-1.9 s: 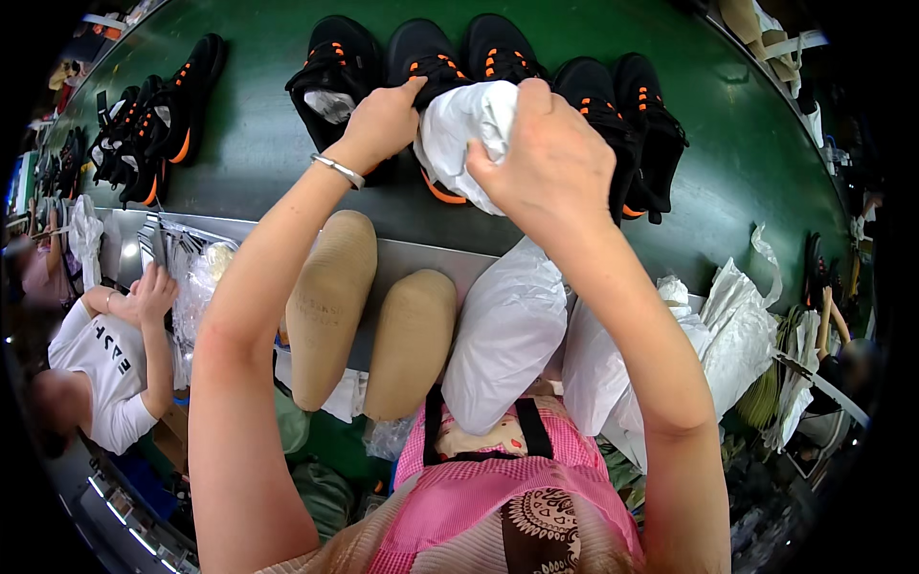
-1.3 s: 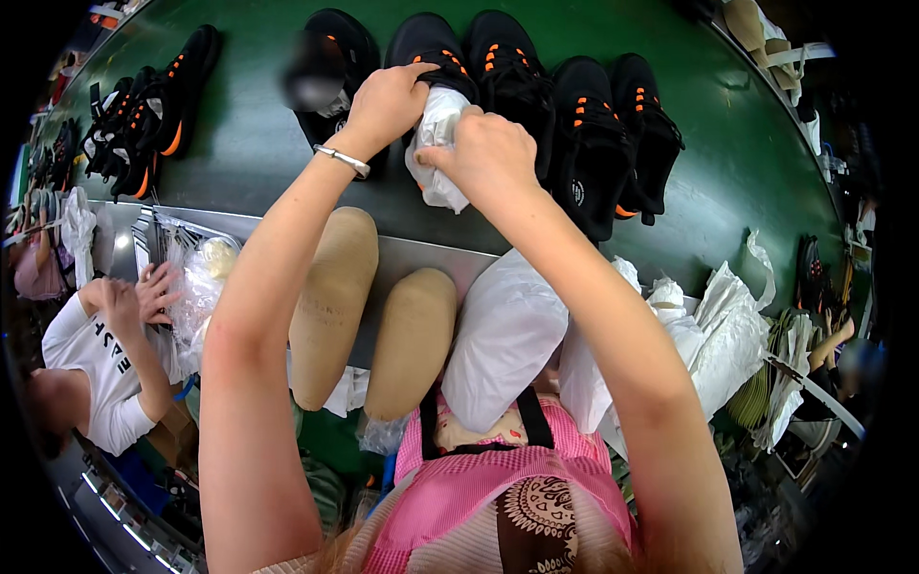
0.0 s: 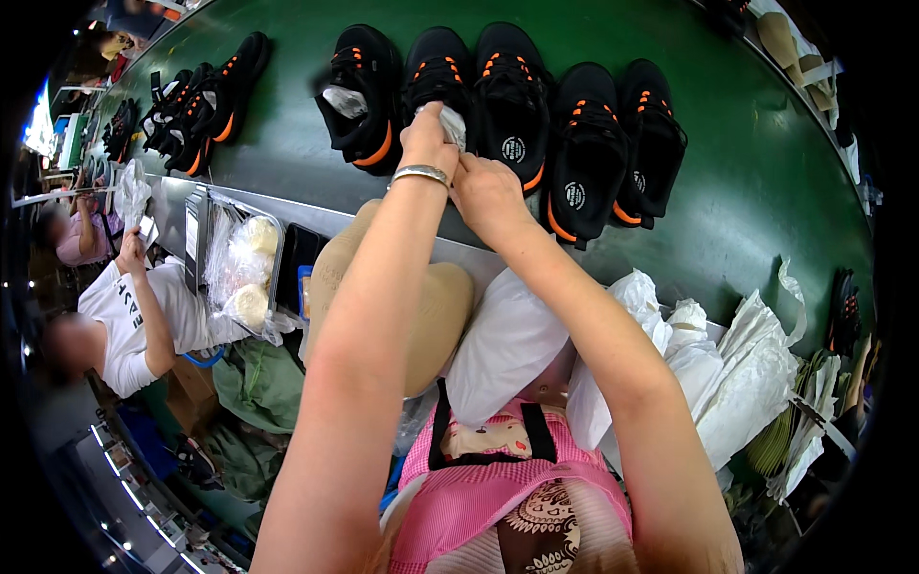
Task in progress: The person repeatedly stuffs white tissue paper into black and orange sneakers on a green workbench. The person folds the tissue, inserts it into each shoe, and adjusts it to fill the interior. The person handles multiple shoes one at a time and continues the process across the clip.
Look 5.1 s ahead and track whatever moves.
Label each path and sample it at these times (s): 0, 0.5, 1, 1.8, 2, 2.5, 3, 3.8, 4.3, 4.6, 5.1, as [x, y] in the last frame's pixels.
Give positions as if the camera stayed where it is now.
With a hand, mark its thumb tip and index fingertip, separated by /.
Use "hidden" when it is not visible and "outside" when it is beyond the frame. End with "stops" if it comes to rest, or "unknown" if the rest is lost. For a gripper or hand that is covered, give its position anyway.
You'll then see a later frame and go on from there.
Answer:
black and orange sneaker: [437, 92] [436, 95] [428, 95] [538, 130] [550, 129] [543, 127] [585, 129] stops
black and orange sneaker: [511, 106] [511, 106] [511, 106] [632, 168] [649, 169] stops
black and orange sneaker: [583, 152] [583, 152] [583, 152] [685, 183] [705, 215] stops
black and orange sneaker: [649, 142] [649, 142] [649, 142] [728, 193] [746, 210] stops
white tissue paper bundle: [449, 125] [436, 120] [428, 118] [553, 125] [565, 124] [552, 113] [589, 145] stops
smooth white tissue shoe form: [603, 366] [603, 366] [603, 366] [603, 366] [603, 366] [603, 366] [627, 403] [667, 408] [809, 390] hidden hidden
crinkled white tissue sheet: [747, 373] [747, 373] [747, 373] [747, 373] [747, 373] [747, 373] [747, 373] [734, 397] [771, 485] [779, 457] [719, 458]
left hand: [437, 97]/[432, 111] [420, 94]/[427, 101] [413, 95]/[422, 103] [545, 102]/[544, 109] [561, 95]/[556, 102] [553, 87]/[539, 85] [648, 331]/[645, 314] [675, 414]/[673, 379] [791, 389]/[794, 364] [774, 413]/[781, 384] [761, 387]/[770, 361]
right hand: [454, 185]/[456, 169] [448, 178]/[447, 176] [436, 179]/[433, 172] [637, 204]/[647, 194] [549, 227]/[565, 191] [646, 311]/[660, 297] [621, 362]/[655, 340] [704, 375]/[716, 376] [790, 452]/[781, 446] [806, 444]/[824, 430] [779, 453]/[812, 361]

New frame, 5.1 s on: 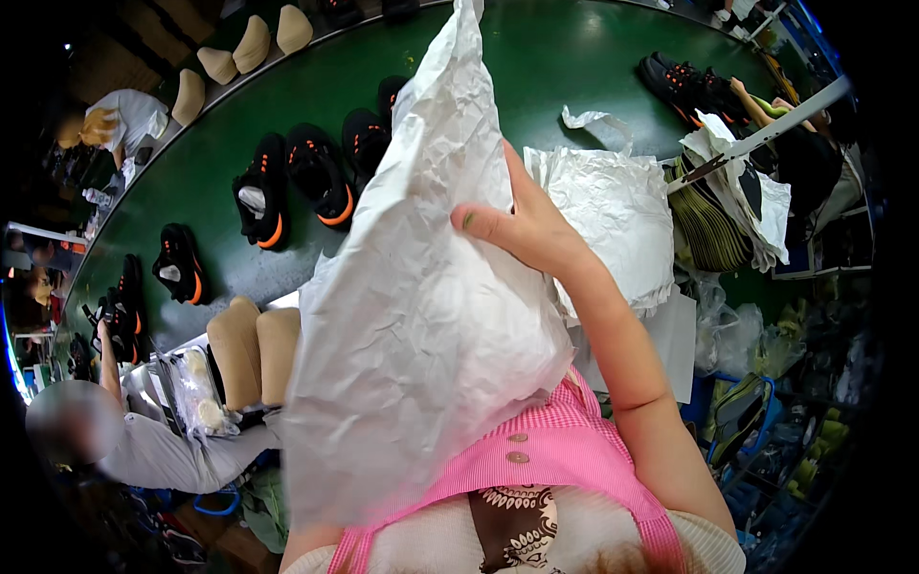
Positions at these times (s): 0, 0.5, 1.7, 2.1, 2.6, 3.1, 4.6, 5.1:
black and orange sneaker: [320, 175] [320, 175] [320, 175] [320, 175] [320, 175] [320, 175] [285, 193] [288, 188]
crinkled white tissue sheet: [424, 280] [465, 198] [369, 150] [359, 162] [405, 186] [395, 185] [357, 192] [314, 207]
left hand: [414, 201]/[426, 180] [387, 171]/[386, 139] [358, 145]/[352, 109] [417, 206]/[377, 172] [414, 238]/[392, 196] [376, 208]/[395, 185] [286, 187]/[294, 165] [302, 191]/[304, 169]
right hand: [457, 213]/[485, 129] [478, 199]/[552, 111] [478, 216]/[485, 182] [491, 220]/[447, 187] [516, 183]/[470, 175] [449, 269]/[472, 196] [399, 228]/[415, 184] [351, 213]/[376, 180]

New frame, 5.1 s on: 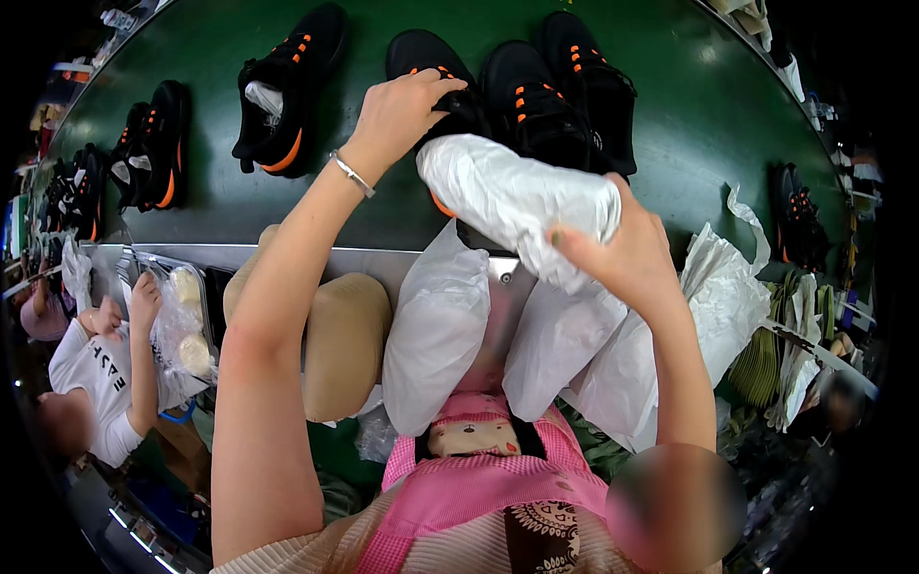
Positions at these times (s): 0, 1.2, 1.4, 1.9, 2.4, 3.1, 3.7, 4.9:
black and orange sneaker: [434, 108] [405, 123] [408, 128] [369, 122] [361, 121] [350, 108] [327, 119] [327, 119]
black and orange sneaker: [534, 112] [534, 112] [534, 112] [534, 112] [534, 112] [534, 112] [533, 146] [565, 163]
black and orange sneaker: [590, 95] [590, 95] [590, 95] [590, 95] [590, 95] [590, 95] [608, 110] [645, 123]
crinkled white tissue sheet: [520, 204] [415, 138] [414, 138] [370, 143] [365, 126] [338, 106] [316, 128] [316, 128]
smooth white tissue shoe form: [437, 330] [437, 330] [437, 330] [437, 330] [437, 330] [437, 330] [437, 330] [426, 364]
left hand: [436, 111]/[459, 82] [445, 95]/[408, 100] [446, 95]/[424, 90] [402, 168]/[354, 116] [378, 142]/[346, 133] [345, 119]/[321, 113] [391, 252]/[375, 200] [420, 399]/[408, 331]
right hand: [562, 236]/[598, 193] [443, 162]/[468, 115] [438, 156]/[463, 106] [424, 150]/[426, 91] [397, 123]/[420, 97] [353, 111]/[362, 78] [583, 138]/[599, 130] [418, 375]/[426, 354]

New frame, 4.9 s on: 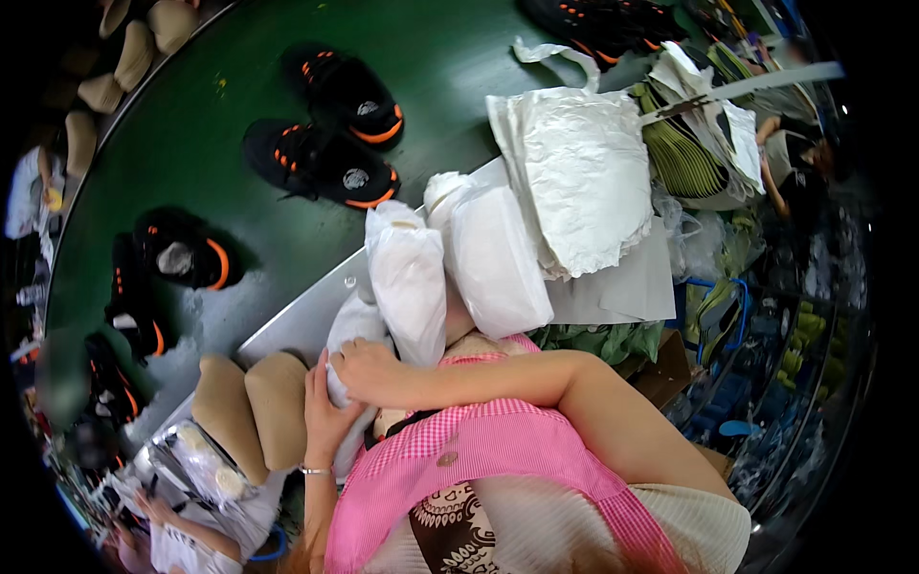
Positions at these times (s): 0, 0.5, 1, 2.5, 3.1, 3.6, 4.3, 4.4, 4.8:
smooth white tissue shoe form: [355, 366] [360, 325] [349, 319] [495, 212] hidden hidden hidden hidden hidden
crinkled white tissue sheet: [577, 175] [577, 175] [577, 175] [599, 178] [528, 202] [454, 199] [521, 233] [523, 236] [412, 215]
left hand: [366, 394]/[324, 350] [340, 323]/[312, 309] [297, 324]/[309, 311] [486, 205]/[473, 190] [492, 219]/[491, 198] [283, 185]/[293, 140] [464, 162]/[449, 132] [457, 170]/[452, 136] [279, 192]/[305, 124]
right hand: [346, 376]/[341, 357] [315, 302]/[315, 290] [305, 336]/[300, 325] [576, 105]/[584, 120] [485, 132]/[511, 6] [509, 190]/[521, 91] [565, 242]/[486, 174] [569, 245]/[486, 189] [511, 293]/[487, 202]

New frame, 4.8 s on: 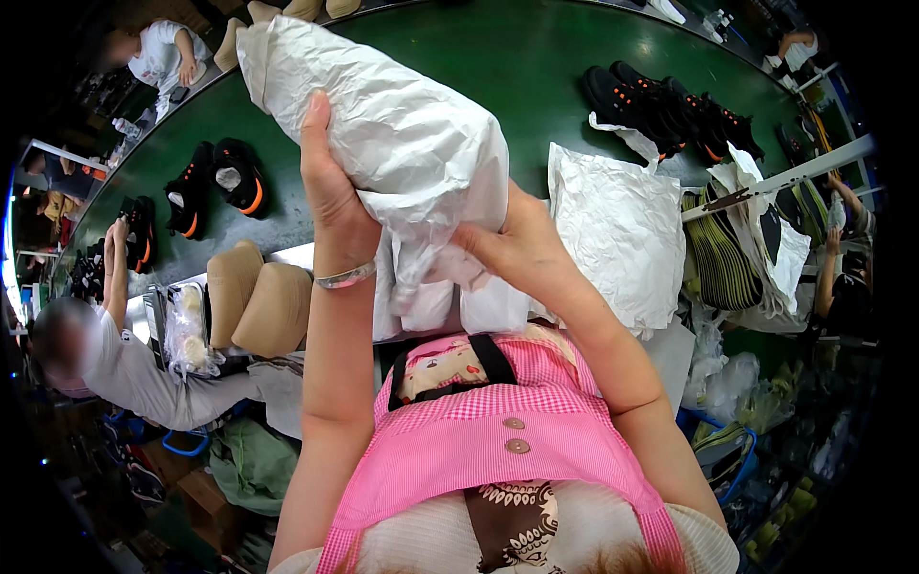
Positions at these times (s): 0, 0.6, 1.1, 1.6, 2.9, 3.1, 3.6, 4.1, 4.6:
black and orange sneaker: [360, 130] [360, 130] [360, 130] hidden [301, 152] [293, 152] [295, 159] [290, 157] [286, 156]
crinkled white tissue sheet: [388, 143] [331, 115] [441, 114] [368, 184] [326, 173] [293, 164] [271, 151] [280, 159] [276, 158]
left hand: [317, 93]/[351, 74] [370, 167]/[352, 134] [416, 162]/[415, 134] [391, 195]/[404, 174] [323, 176]/[312, 175] [312, 164]/[303, 151] [300, 155]/[303, 151] [298, 148]/[303, 139] [291, 146]/[304, 132]
right hand: [446, 240]/[463, 176] [491, 186]/[450, 169] [539, 159]/[511, 150] [461, 224]/[478, 186] [364, 176]/[385, 148] [333, 169]/[347, 138] [305, 153]/[312, 131] [307, 183]/[319, 153] [298, 178]/[313, 150]

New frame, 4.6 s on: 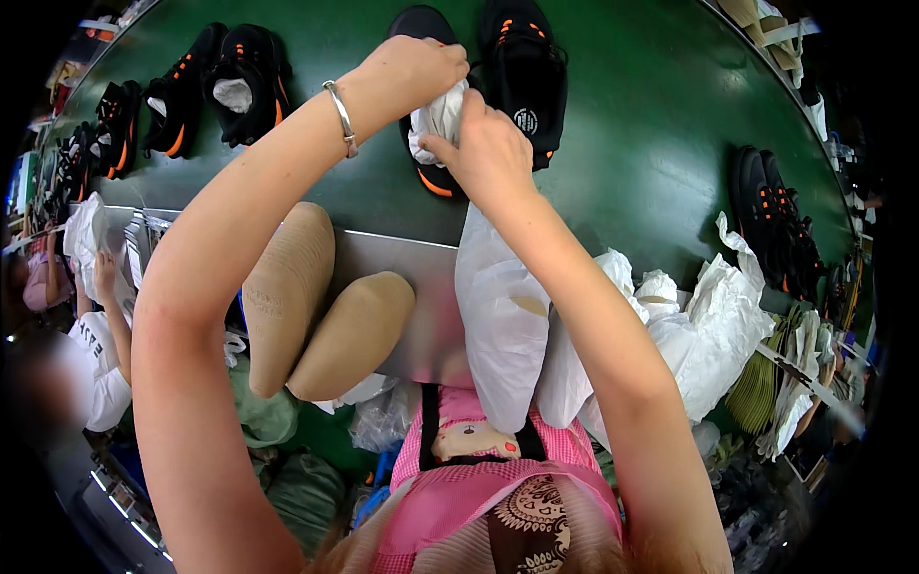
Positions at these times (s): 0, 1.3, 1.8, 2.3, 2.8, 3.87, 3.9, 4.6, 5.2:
black and orange sneaker: [432, 103] [420, 104] [401, 85] [394, 88] [502, 107] [543, 101] stops
black and orange sneaker: [523, 79] [523, 79] [523, 79] [495, 100] [613, 124] stops
crinkled white tissue sheet: [438, 122] [425, 110] [411, 90] [382, 73] [483, 72] [429, 64] stops
smooth white tissue shoe form: [567, 366] [567, 366] [567, 366] [567, 366] [567, 366] [586, 342] [592, 346] hidden hidden
crinkled white tissue sheet: [722, 337] [722, 337] [722, 337] [722, 337] [722, 337] [709, 349] [704, 345] [763, 426] [714, 395]
left hand: [426, 74]/[456, 60] [414, 129]/[386, 105] [408, 108]/[381, 101] [402, 101]/[381, 104] [515, 85]/[499, 60] [634, 373]/[634, 346] [641, 375]/[643, 348] [779, 391]/[778, 377] [778, 403]/[795, 339]
right hand: [428, 140]/[470, 102] [443, 120]/[466, 100] [413, 87]/[429, 34] [410, 85]/[436, 68] [633, 229]/[646, 212] [694, 312]/[701, 312] [683, 312]/[691, 313] [825, 416]/[828, 386] [794, 381]/[811, 311]

